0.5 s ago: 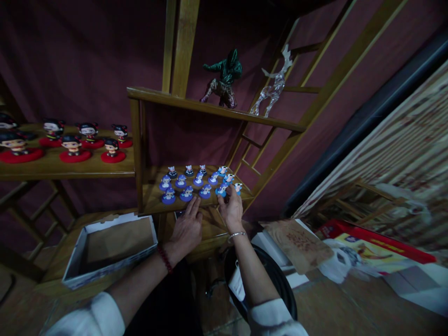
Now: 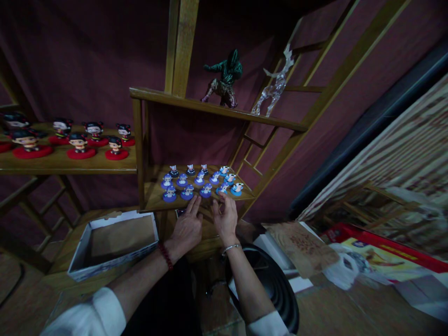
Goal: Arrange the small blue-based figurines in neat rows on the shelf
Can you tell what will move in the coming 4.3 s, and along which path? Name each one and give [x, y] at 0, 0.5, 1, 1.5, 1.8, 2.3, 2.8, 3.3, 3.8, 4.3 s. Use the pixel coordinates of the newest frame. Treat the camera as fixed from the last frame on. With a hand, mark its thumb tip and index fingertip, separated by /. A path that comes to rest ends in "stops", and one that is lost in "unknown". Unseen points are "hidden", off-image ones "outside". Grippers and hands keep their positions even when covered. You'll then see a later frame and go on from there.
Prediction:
left hand: [197, 223]/[201, 221] [197, 225]/[200, 220] [196, 229]/[200, 225] [199, 227]/[200, 220] [200, 217]/[201, 206] [205, 220]/[202, 212] stops
right hand: [217, 202]/[218, 194] [210, 198]/[215, 185] [216, 214]/[214, 205] [219, 171]/[216, 163] [208, 167]/[204, 160] [206, 169]/[201, 165] [205, 170]/[200, 166] [208, 169]/[203, 168] [207, 168]/[203, 167] [206, 168]/[201, 162]

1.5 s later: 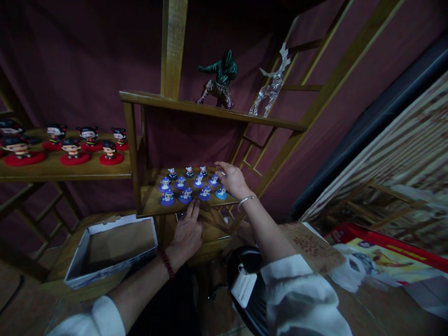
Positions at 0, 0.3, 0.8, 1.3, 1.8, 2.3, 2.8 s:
left hand: [197, 231]/[199, 224] [198, 220]/[200, 209] [204, 224]/[201, 215] stops
right hand: [218, 173]/[214, 164] [207, 169]/[203, 161] [204, 171]/[199, 166] [204, 171]/[199, 168] [206, 170]/[201, 169] [206, 170]/[202, 169] [205, 169]/[200, 164]

